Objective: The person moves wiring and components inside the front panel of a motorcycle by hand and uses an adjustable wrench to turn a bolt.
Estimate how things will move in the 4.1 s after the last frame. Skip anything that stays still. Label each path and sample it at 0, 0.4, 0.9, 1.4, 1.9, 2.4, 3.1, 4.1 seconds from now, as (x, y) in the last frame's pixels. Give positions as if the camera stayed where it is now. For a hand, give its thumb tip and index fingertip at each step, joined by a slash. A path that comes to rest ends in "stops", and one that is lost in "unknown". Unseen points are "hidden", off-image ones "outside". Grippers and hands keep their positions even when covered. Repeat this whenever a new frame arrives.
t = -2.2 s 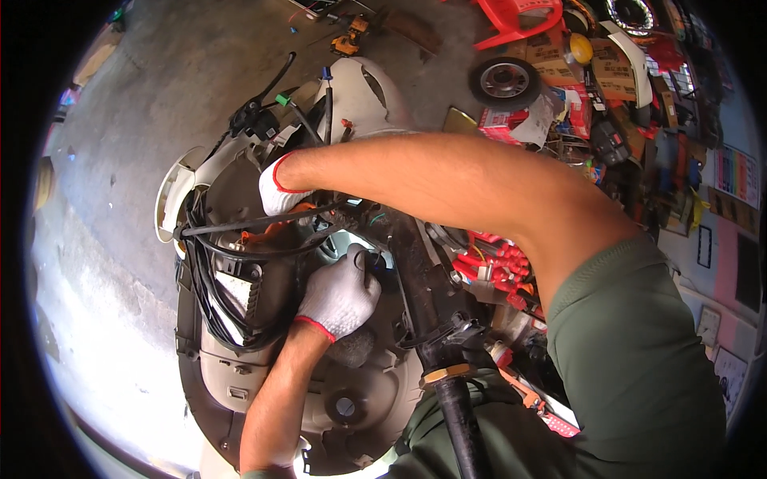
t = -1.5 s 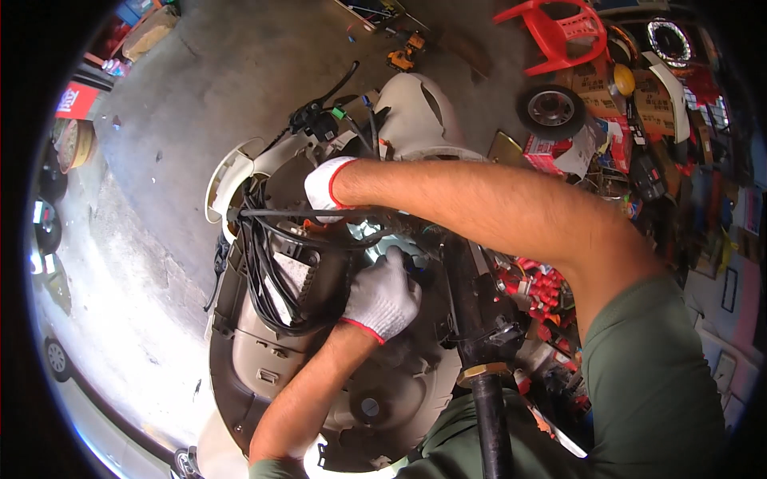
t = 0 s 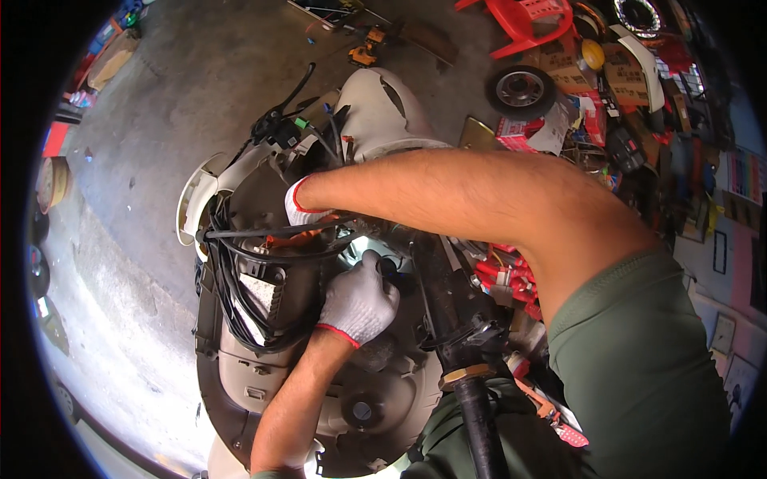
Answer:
black and orange wiring harness: (321, 226) (323, 227) (323, 227) (327, 225) (322, 229) (328, 227) (340, 224) (327, 227)
right hand: (260, 225)/(263, 220) (313, 226)/(316, 220) (313, 229)/(319, 222) (322, 229)/(333, 221) (319, 230)/(321, 219) (322, 221)/(320, 215) (355, 198)/(343, 207) (298, 206)/(306, 199)

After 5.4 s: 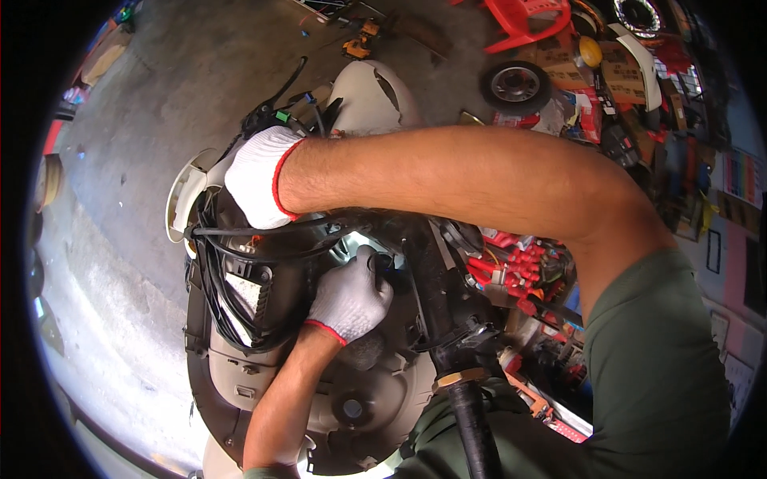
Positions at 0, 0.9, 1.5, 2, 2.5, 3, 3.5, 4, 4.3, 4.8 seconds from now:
left hand: (379, 283)/(369, 261) (382, 285)/(372, 261) (379, 283)/(373, 262) (380, 283)/(373, 261) (366, 276)/(353, 260) (365, 276)/(349, 261) (368, 276)/(353, 260) (371, 277)/(355, 262) (372, 277)/(355, 265) (376, 279)/(362, 263)
right hand: (260, 208)/(267, 194) (308, 217)/(311, 213) (306, 218)/(311, 212) (304, 220)/(308, 213) (306, 222)/(311, 215) (315, 231)/(324, 224) (307, 220)/(309, 210) (307, 214)/(308, 207) (308, 212)/(308, 207) (318, 201)/(313, 199)

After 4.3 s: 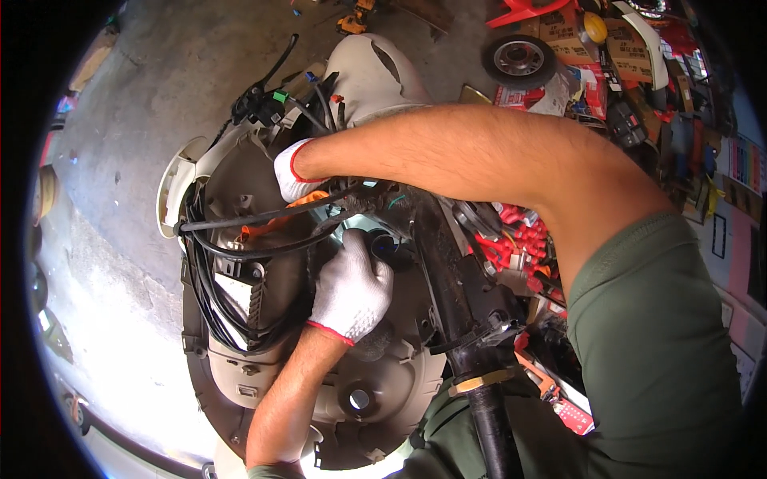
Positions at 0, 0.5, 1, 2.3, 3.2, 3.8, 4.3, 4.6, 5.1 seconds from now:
black and orange wiring harness: (314, 205) (318, 204) (317, 205) (316, 208) (317, 207) (313, 206) (314, 209) (300, 215) (315, 213)
right hand: (307, 194)/(307, 188) (317, 182)/(311, 180) (300, 191)/(307, 186) (292, 184)/(295, 179) (283, 190)/(288, 182) (251, 187)/(259, 177) (244, 203)/(243, 187) (251, 211)/(251, 202) (303, 190)/(300, 184)

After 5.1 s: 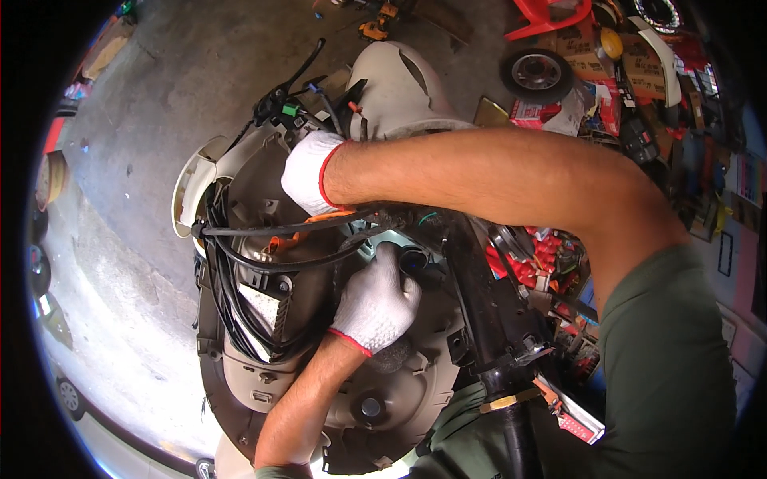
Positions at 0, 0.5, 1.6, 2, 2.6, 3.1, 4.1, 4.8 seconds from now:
right hand: (325, 198)/(321, 192) (335, 205)/(330, 195) (267, 220)/(256, 197) (327, 197)/(324, 185) (324, 194)/(324, 187) (302, 212)/(301, 200) (295, 213)/(296, 204) (265, 222)/(247, 210)

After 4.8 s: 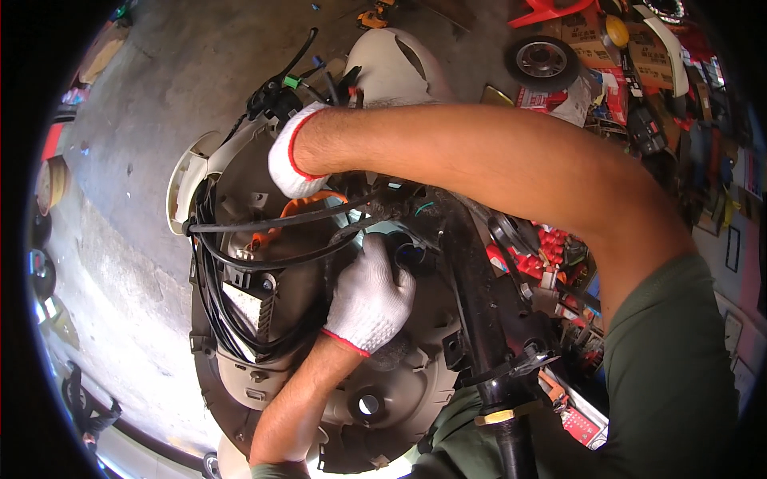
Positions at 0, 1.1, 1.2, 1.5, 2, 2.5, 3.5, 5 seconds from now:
right hand: (260, 215)/(243, 204) (244, 211)/(236, 201) (243, 210)/(236, 200) (263, 221)/(254, 208) (260, 219)/(246, 206) (259, 219)/(242, 205) (255, 225)/(239, 210) unknown

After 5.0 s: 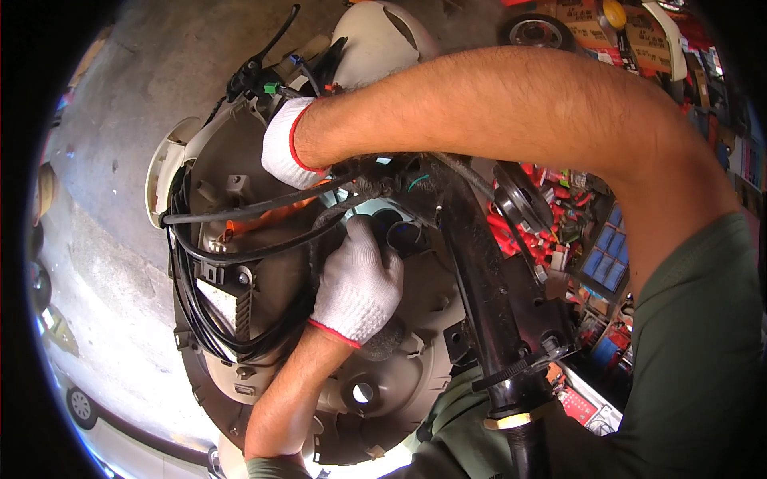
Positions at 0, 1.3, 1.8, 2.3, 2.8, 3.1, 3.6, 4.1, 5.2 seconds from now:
left hand: (386, 252)/(364, 239) (389, 252)/(369, 237) (389, 253)/(370, 236) (389, 255)/(370, 237) (393, 249)/(376, 236) (392, 249)/(374, 235) (388, 252)/(371, 239) (390, 252)/(374, 237) (391, 253)/(376, 230)

